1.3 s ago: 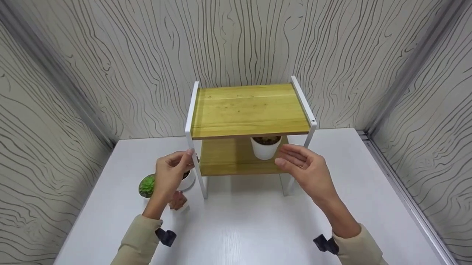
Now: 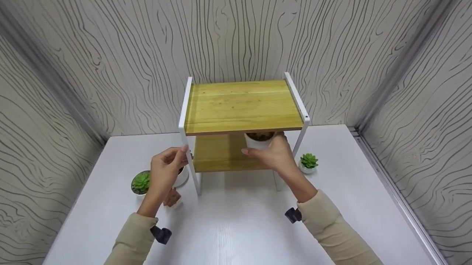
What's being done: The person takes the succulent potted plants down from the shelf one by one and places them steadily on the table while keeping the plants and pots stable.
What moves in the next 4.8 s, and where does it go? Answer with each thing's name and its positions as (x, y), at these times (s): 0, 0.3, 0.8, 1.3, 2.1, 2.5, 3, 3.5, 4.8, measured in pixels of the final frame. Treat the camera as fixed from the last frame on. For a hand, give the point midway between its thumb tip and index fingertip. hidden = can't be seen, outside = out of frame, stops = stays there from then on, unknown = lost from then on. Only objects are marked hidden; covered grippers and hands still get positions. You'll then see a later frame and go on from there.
yellow-green succulent in white pot: (259, 141) (260, 140) (257, 139) (257, 138) (256, 138) (255, 139) (255, 140) (258, 143) (263, 160)
right hand: (262, 143) (265, 141) (263, 134) (262, 134) (260, 130) (260, 131) (256, 135) (262, 141) (268, 163)

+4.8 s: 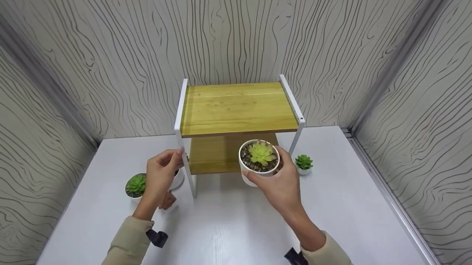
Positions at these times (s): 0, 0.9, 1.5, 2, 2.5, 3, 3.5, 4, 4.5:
yellow-green succulent in white pot: (259, 161) (283, 173) (298, 182) (315, 184) (320, 184) (320, 183) (314, 185) stops
right hand: (264, 164) (290, 179) (306, 187) (322, 190) (326, 189) (327, 188) (322, 190) stops

